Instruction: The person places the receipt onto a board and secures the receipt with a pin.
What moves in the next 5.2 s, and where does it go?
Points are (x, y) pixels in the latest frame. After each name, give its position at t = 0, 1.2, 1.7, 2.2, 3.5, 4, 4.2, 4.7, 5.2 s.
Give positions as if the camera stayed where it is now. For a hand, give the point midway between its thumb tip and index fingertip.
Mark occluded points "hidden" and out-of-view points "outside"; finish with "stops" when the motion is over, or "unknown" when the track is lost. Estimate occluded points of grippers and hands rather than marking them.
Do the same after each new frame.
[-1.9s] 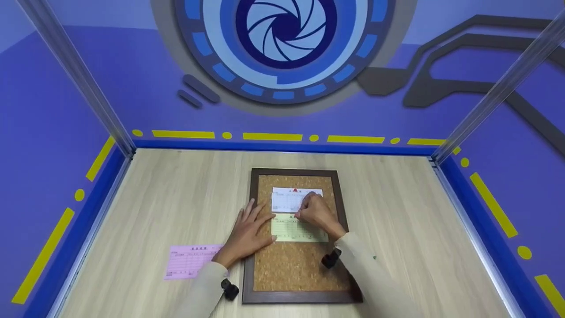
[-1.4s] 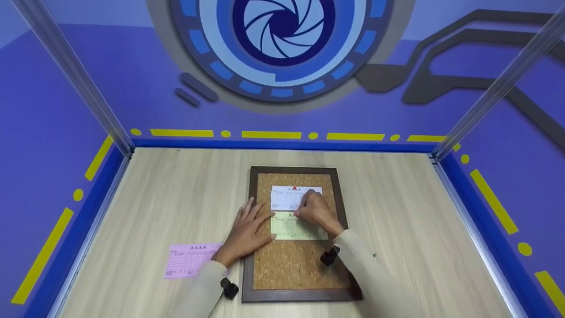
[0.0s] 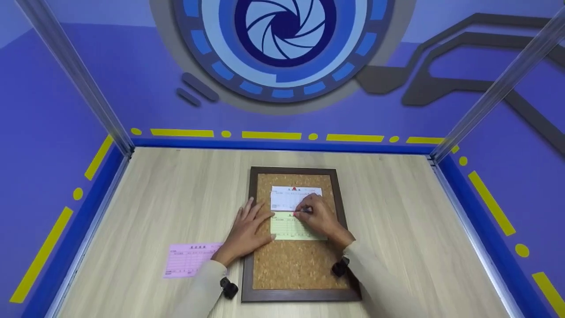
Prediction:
right hand: (300, 216) (299, 217) (299, 217) (299, 218) (299, 217) (300, 216) (302, 213) (312, 208) (322, 206)

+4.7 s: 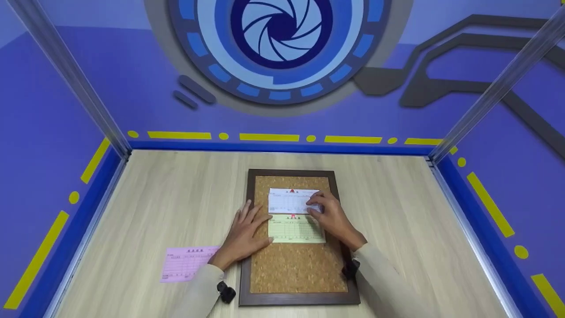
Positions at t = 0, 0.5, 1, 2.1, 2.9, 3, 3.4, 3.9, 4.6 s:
right hand: (310, 211) (320, 209) (324, 209) (334, 213) (338, 219) stops

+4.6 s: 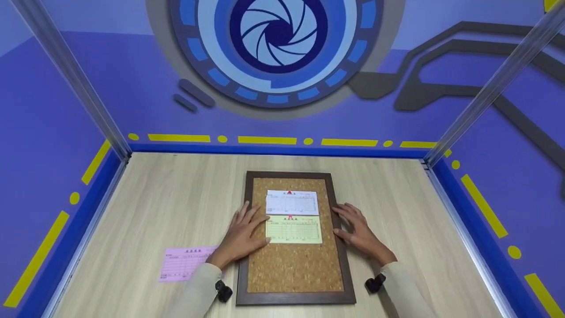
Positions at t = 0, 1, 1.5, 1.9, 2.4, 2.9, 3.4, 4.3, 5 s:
left hand: (272, 231) (267, 226) (260, 224) (254, 222) (242, 222) (230, 226) (220, 232) (195, 241) (185, 247)

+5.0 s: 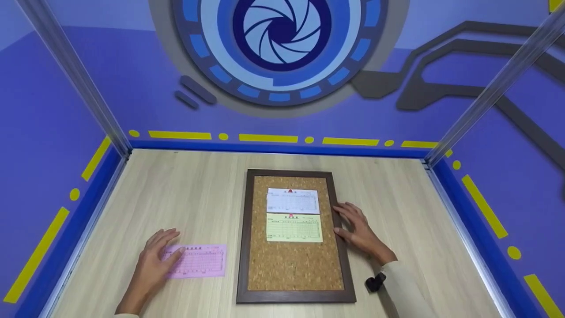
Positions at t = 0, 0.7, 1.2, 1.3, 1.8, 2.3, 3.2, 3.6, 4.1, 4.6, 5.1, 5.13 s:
pink paper receipt: (195, 261) (195, 261) (195, 261) (194, 261) (193, 261) (191, 259) (192, 252) (192, 248) (194, 250) (195, 250) (190, 248) (190, 248)
left hand: (186, 244) (181, 248) (178, 249) (178, 249) (176, 250) (174, 251) (173, 248) (174, 243) (176, 244) (177, 240) (175, 236) (175, 235)

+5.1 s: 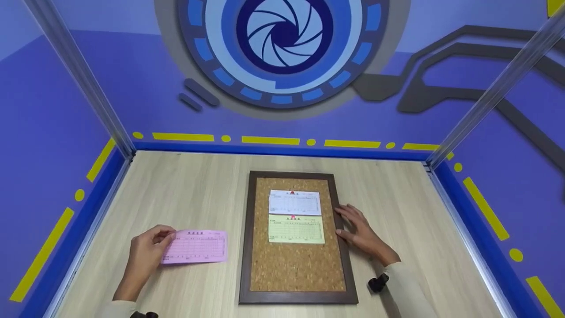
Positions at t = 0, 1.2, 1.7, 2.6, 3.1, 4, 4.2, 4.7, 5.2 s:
pink paper receipt: (194, 246) (195, 236) (199, 233) (205, 232) (211, 232) (221, 230) (224, 229) (232, 230) (239, 231)
left hand: (178, 236) (178, 227) (181, 224) (188, 223) (195, 221) (205, 219) (208, 218) (216, 219) (224, 218)

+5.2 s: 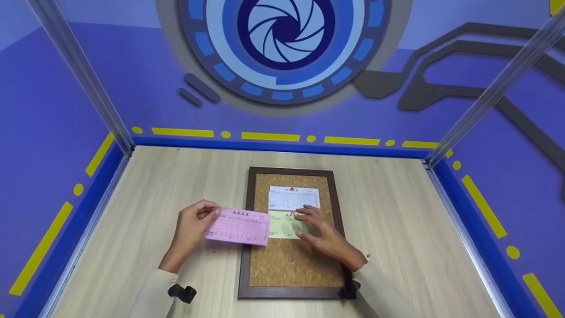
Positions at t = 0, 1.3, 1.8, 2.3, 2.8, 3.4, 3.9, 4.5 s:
pink paper receipt: (238, 227) (264, 222) (268, 222) (272, 221) (282, 222) (289, 224) (291, 226) (292, 232)
left hand: (224, 214) (250, 208) (253, 207) (256, 209) (262, 213) (266, 215) (268, 217) (269, 222)
right hand: (299, 229) (292, 235) (294, 236) (300, 234) (312, 233) (319, 234) (321, 238) (322, 243)

